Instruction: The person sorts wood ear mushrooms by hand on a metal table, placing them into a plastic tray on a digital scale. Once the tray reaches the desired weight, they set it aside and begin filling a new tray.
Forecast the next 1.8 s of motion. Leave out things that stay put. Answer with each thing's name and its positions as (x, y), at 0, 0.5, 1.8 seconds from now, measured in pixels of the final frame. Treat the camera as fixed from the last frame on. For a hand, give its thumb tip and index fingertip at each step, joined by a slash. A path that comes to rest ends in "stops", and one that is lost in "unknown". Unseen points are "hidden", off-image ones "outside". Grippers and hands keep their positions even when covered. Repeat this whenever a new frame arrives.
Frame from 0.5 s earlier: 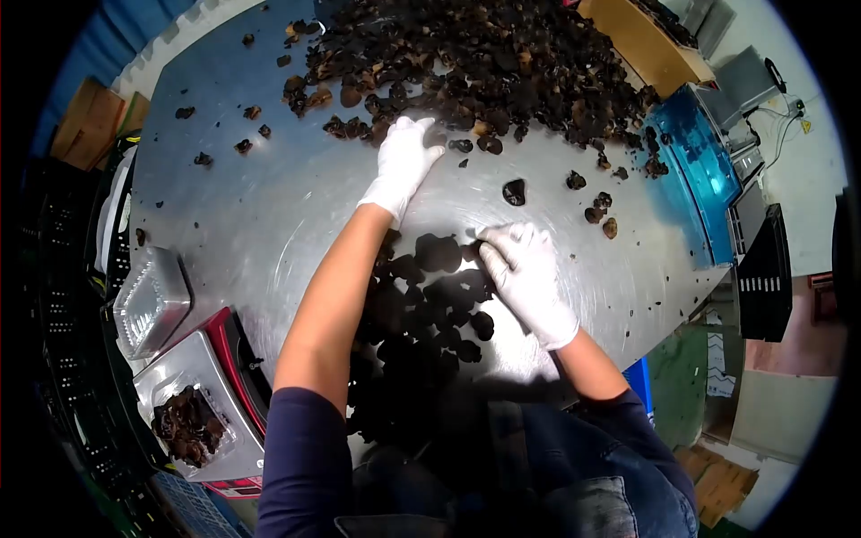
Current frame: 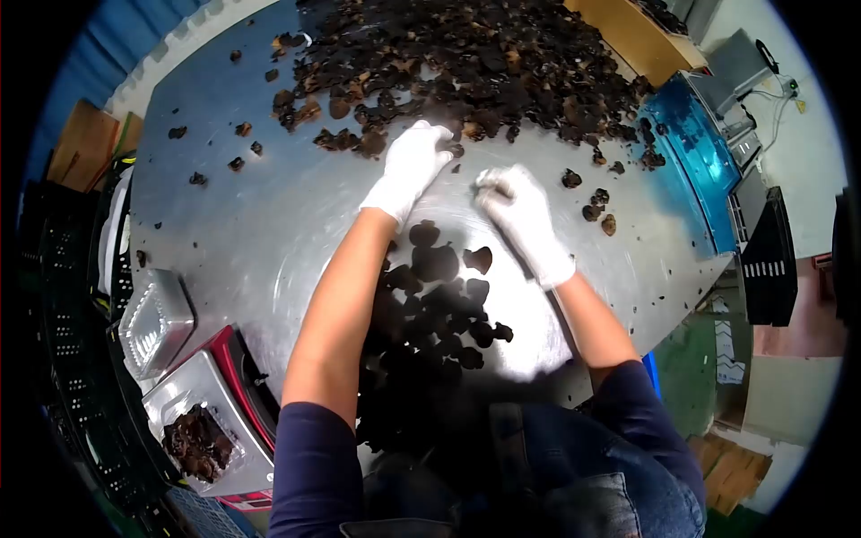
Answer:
dark glossy wood ear mushroom: (499, 194) (500, 239) (499, 291)
small dark wood ear mushroom: (455, 149) (418, 198) (429, 217)
curled dark wood ear mushroom: (478, 190) (478, 236) hidden
left hand: (447, 158)/(445, 144) (417, 212)/(435, 199) (557, 196)/(565, 189)
right hand: (480, 198)/(481, 185) (462, 195)/(439, 178) (595, 237)/(611, 218)

